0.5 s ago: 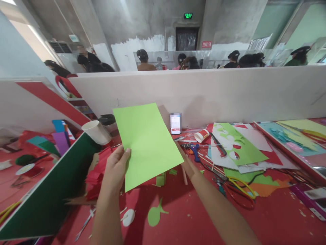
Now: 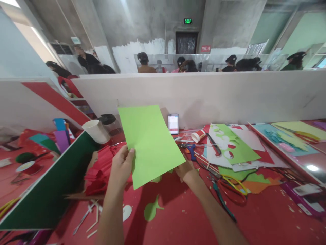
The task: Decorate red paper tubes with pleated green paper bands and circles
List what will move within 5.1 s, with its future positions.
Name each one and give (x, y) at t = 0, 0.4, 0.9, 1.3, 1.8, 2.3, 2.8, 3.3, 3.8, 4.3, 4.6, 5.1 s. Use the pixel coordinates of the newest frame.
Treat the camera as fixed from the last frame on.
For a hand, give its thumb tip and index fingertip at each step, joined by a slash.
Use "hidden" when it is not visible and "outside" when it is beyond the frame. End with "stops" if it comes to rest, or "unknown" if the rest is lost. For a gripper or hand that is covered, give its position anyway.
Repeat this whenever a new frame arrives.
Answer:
light green paper sheet: (150, 144) (154, 159) (156, 168) (176, 186) (178, 193) (178, 193) (178, 193) (178, 193) (178, 193) (178, 193) (178, 193) (175, 189)
pale wooden stick: (183, 170) (186, 168) (190, 165) (202, 159) (183, 171) (178, 168) (181, 168) (182, 168) (184, 167) (180, 165) (193, 151) (189, 165)
left hand: (137, 150)/(137, 146) (139, 164)/(139, 160) (142, 170)/(141, 165) (159, 185)/(157, 174) (172, 185)/(169, 177) (176, 174)/(177, 172) (175, 176)/(176, 170) (176, 176)/(178, 170) (176, 176)/(177, 169) (171, 172)/(172, 166) (159, 178)/(153, 181) (164, 187)/(164, 183)

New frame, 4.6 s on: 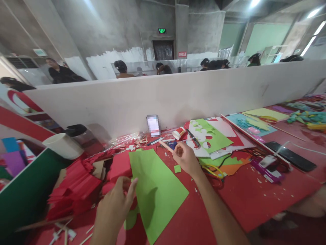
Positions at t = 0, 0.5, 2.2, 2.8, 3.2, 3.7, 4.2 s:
light green paper sheet: (157, 191) (153, 188) (132, 145) (105, 142) (111, 136) (121, 135) (126, 139)
pale wooden stick: (167, 147) (168, 162) (163, 172) stops
red and yellow handled scissors: (211, 173) (211, 173) (200, 167) (186, 159) (173, 168) (162, 171) (159, 172)
left hand: (135, 182)/(130, 186) (141, 189)/(143, 185) (155, 163)/(151, 150) (131, 156)/(131, 138) (140, 158)/(139, 142) (145, 164)/(139, 143) (146, 164)/(140, 143)
right hand: (173, 155)/(176, 155) (173, 164)/(171, 165) (206, 172)/(198, 166) (188, 166)/(183, 156) (172, 177)/(168, 167) (165, 177)/(165, 174) (162, 176)/(162, 175)

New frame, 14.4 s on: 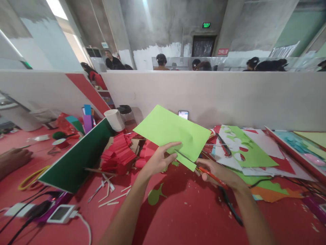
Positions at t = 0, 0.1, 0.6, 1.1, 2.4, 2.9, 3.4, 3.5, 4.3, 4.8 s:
right hand: (200, 178)/(190, 166) (199, 177)/(190, 167) (196, 175)/(189, 166) (197, 176)/(192, 171) (198, 178)/(194, 171) (195, 176)/(196, 174) (197, 175)/(199, 174) (198, 176)/(198, 174) (198, 176)/(197, 172) (197, 177)/(195, 171)

